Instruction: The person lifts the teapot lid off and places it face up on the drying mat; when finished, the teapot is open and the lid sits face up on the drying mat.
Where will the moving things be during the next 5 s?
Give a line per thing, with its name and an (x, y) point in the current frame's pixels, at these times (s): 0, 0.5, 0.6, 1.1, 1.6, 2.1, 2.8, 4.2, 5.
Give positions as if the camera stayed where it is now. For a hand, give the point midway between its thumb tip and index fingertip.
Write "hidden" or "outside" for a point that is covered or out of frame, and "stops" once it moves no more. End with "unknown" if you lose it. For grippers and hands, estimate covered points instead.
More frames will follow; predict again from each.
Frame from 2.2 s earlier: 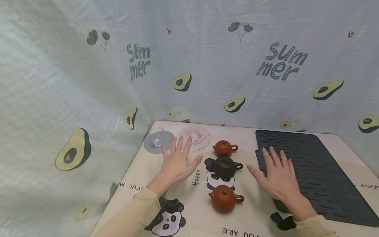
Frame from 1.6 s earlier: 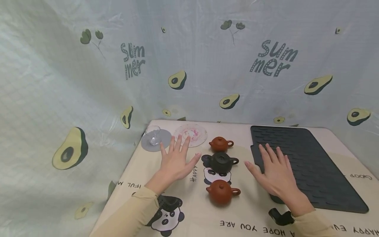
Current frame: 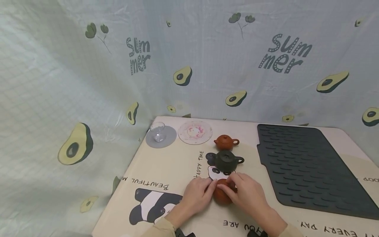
red-brown clay teapot lid: (224, 186) (230, 187) (234, 186) (246, 179) (257, 181) (263, 186) (282, 186) hidden (334, 159)
right hand: (221, 186) (230, 180) (233, 177) (246, 172) (261, 172) (261, 175) (270, 179) unknown

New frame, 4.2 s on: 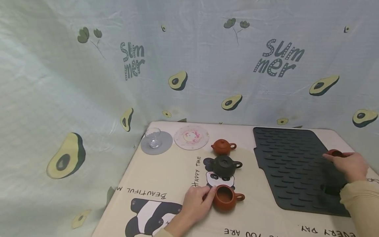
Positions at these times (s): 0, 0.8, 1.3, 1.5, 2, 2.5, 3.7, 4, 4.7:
dark green clay teapot lid: (224, 162) (224, 162) (224, 162) (224, 162) (224, 162) (224, 162) (225, 162) (225, 162) (235, 154)
left hand: (209, 194) (209, 194) (210, 194) (210, 194) (209, 194) (209, 190) (210, 160) stops

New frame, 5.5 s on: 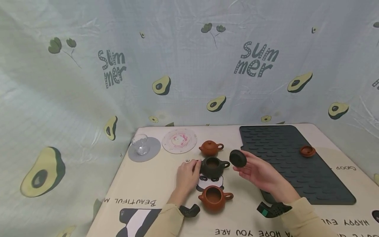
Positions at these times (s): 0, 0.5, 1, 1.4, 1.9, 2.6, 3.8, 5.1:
dark green clay teapot lid: (238, 159) (240, 164) (253, 159) (259, 164) (270, 168) (286, 159) (283, 153) (284, 157)
right hand: (237, 156) (244, 160) (257, 152) (264, 157) (270, 161) (282, 157) (285, 153) (246, 140)

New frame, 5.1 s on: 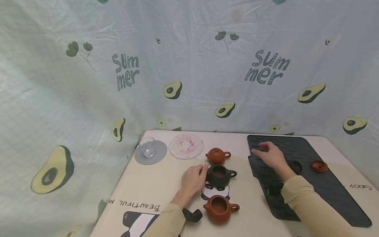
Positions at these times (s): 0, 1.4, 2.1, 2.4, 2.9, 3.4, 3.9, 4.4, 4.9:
red-brown clay teapot lid: (216, 152) (216, 152) (219, 143) (222, 147) (231, 155) (242, 171) (260, 179) (282, 175) (282, 165)
left hand: (203, 169) (203, 157) stops
right hand: (254, 148) (214, 151) (221, 140) (223, 144) (232, 152) (246, 165) (258, 172) (277, 169) (272, 163)

